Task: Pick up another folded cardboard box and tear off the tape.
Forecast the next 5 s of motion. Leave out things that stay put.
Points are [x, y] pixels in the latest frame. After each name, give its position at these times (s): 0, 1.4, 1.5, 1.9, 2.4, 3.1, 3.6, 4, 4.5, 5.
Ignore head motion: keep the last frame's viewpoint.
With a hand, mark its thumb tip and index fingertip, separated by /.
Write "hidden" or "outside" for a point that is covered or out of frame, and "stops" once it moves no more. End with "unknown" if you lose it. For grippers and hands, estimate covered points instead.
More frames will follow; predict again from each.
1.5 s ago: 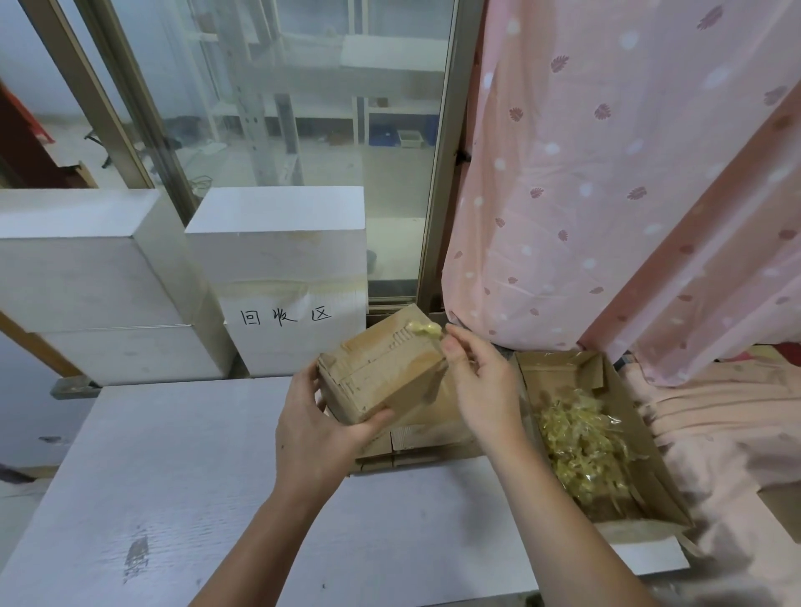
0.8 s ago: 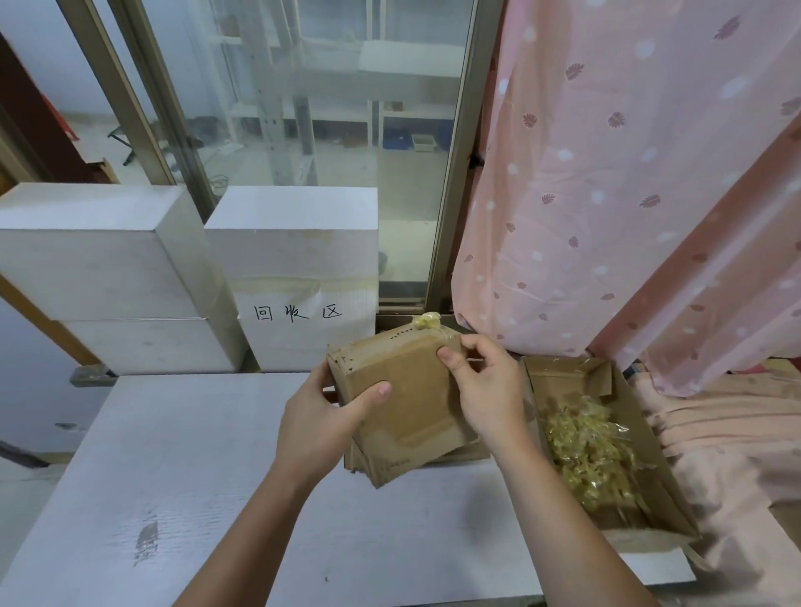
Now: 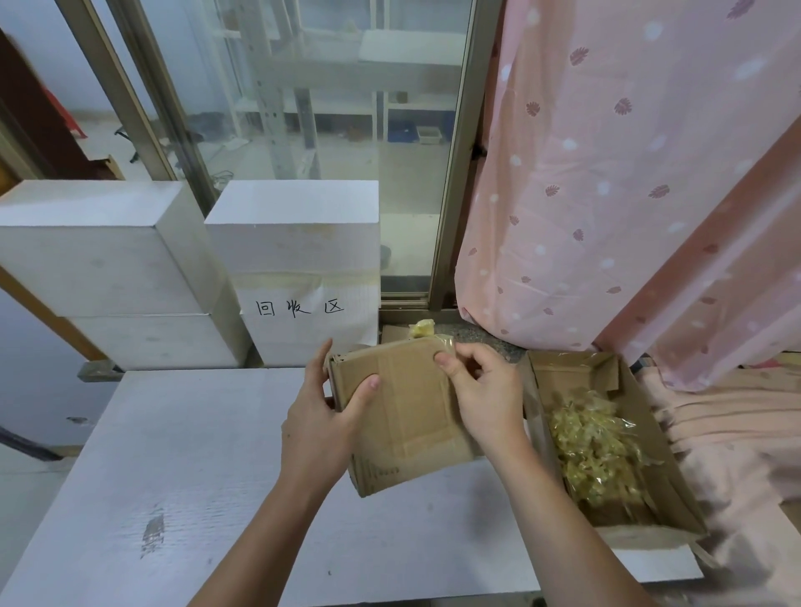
small brown cardboard box: [407, 411] [366, 371] [364, 371] [362, 379] [380, 394] [389, 404] [397, 400] [394, 401] [388, 399] [386, 395]
crumpled yellowish tape strip: [423, 329] [395, 335] [395, 336] [390, 338] [397, 335] [402, 347] [414, 334] [405, 332] [408, 332] [417, 331]
left hand: [377, 372]/[332, 334] [408, 392]/[341, 323] [407, 394]/[340, 323] [404, 389]/[334, 328] [407, 398]/[347, 331] [394, 399]/[356, 336] [396, 386]/[359, 338] [391, 386]/[358, 341] [387, 385]/[348, 335] [379, 376]/[346, 337]
right hand: [439, 354]/[443, 358] [415, 353]/[408, 359] [415, 354]/[408, 360] [387, 363]/[394, 337] [411, 346]/[408, 349] [390, 365]/[396, 333] [416, 344]/[412, 343] [410, 342]/[403, 328] [410, 343]/[405, 315] [416, 352]/[402, 329]

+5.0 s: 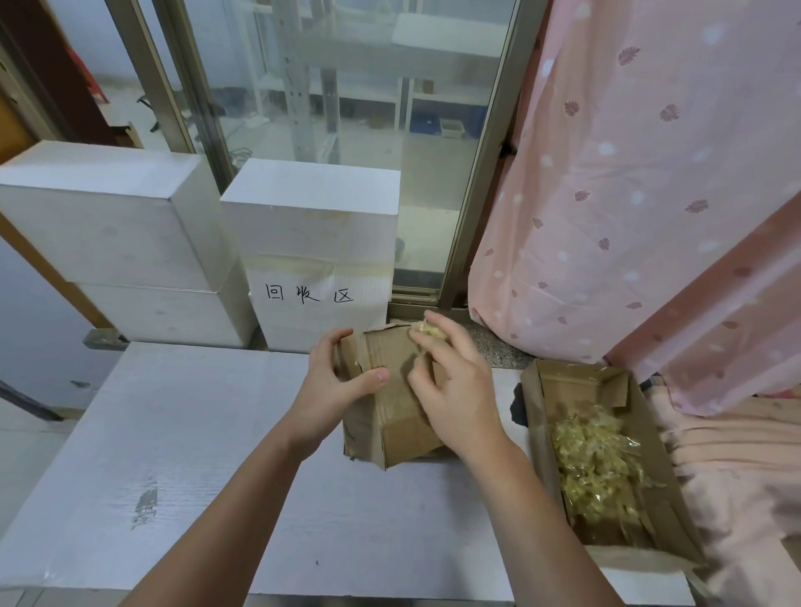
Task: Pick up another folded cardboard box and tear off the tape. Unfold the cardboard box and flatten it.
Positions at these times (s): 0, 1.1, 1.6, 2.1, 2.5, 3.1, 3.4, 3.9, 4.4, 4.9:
small brown cardboard box: [392, 394] [438, 386] [435, 377] [428, 379] [428, 383] [454, 390] [508, 415] [546, 443] [527, 435] [465, 413]
crumpled yellowish tape strip: [431, 332] [490, 360] [458, 359] [462, 361] [467, 374] [524, 390] [590, 451] [590, 479] hidden hidden
left hand: [387, 374]/[356, 329] [428, 363]/[420, 311] [468, 385]/[412, 321] [464, 377]/[399, 328] [459, 372]/[394, 329] [499, 391]/[427, 338] [539, 431]/[491, 366] [569, 466]/[530, 398] [556, 453]/[512, 388] [465, 420]/[455, 415]
right hand: [428, 353]/[415, 328] [482, 360]/[487, 346] [446, 363]/[460, 346] [457, 361]/[467, 355] [450, 366]/[458, 365] [502, 397]/[517, 374] [579, 438]/[588, 436] [586, 479]/[583, 473] [573, 440]/[572, 414] [477, 419]/[469, 391]

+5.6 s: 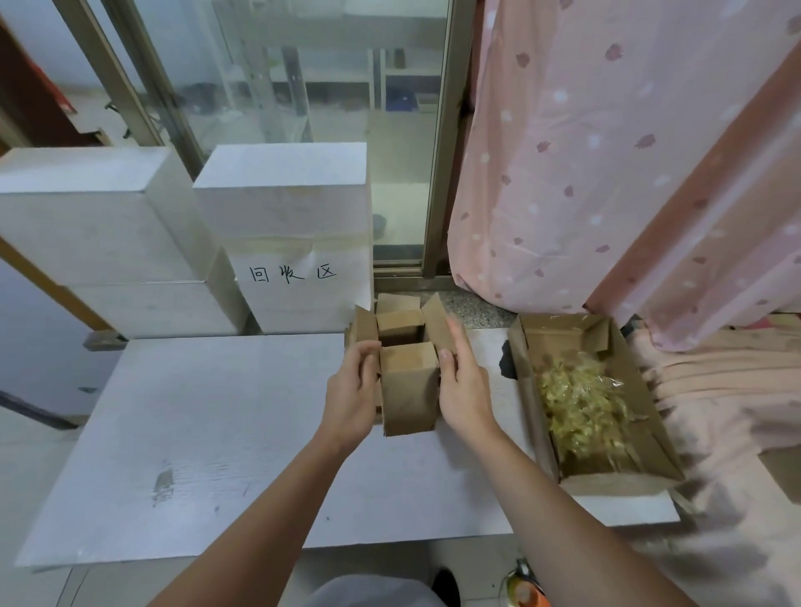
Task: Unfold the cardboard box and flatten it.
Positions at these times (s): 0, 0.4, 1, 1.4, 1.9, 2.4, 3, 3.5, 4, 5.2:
small brown cardboard box: [405, 369] [399, 352] [411, 337] [404, 339] [390, 356] [390, 355] [408, 361] [409, 354] [427, 352] [408, 357]
left hand: [368, 356]/[385, 347] [367, 348]/[366, 332] [396, 347]/[396, 321] [387, 345]/[387, 291] [356, 357]/[357, 306] [369, 346]/[352, 308] [368, 338]/[353, 282] [365, 314]/[333, 295] [392, 359]/[378, 300] [397, 370]/[377, 332]
right hand: [445, 349]/[446, 316] [393, 381]/[434, 313] [396, 369]/[451, 300] [405, 392]/[432, 305] [380, 424]/[401, 326] [411, 383]/[406, 323] [452, 366]/[429, 315] [450, 351]/[489, 280] [446, 373]/[486, 295] [427, 364]/[443, 330]

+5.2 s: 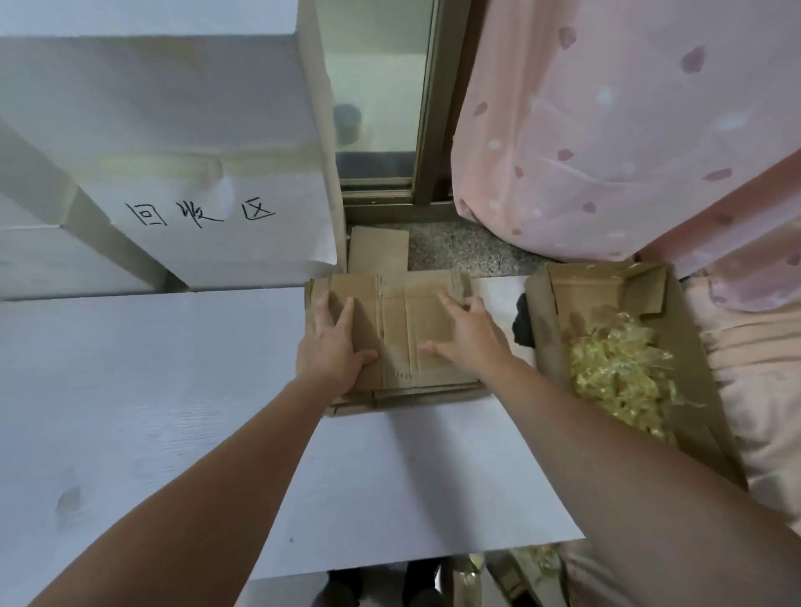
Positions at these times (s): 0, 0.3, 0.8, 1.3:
small brown cardboard box: [392, 329] [390, 333] [345, 360] [297, 349]
stack of flattened cardboard boxes: [398, 393] [395, 399] [350, 428] [300, 418]
left hand: [376, 348]/[347, 293] [375, 358]/[347, 305] [328, 386]/[299, 329] [278, 361]/[252, 317]
right hand: [418, 341]/[441, 288] [417, 347]/[444, 294] [372, 375]/[400, 320] [328, 358]/[351, 322]

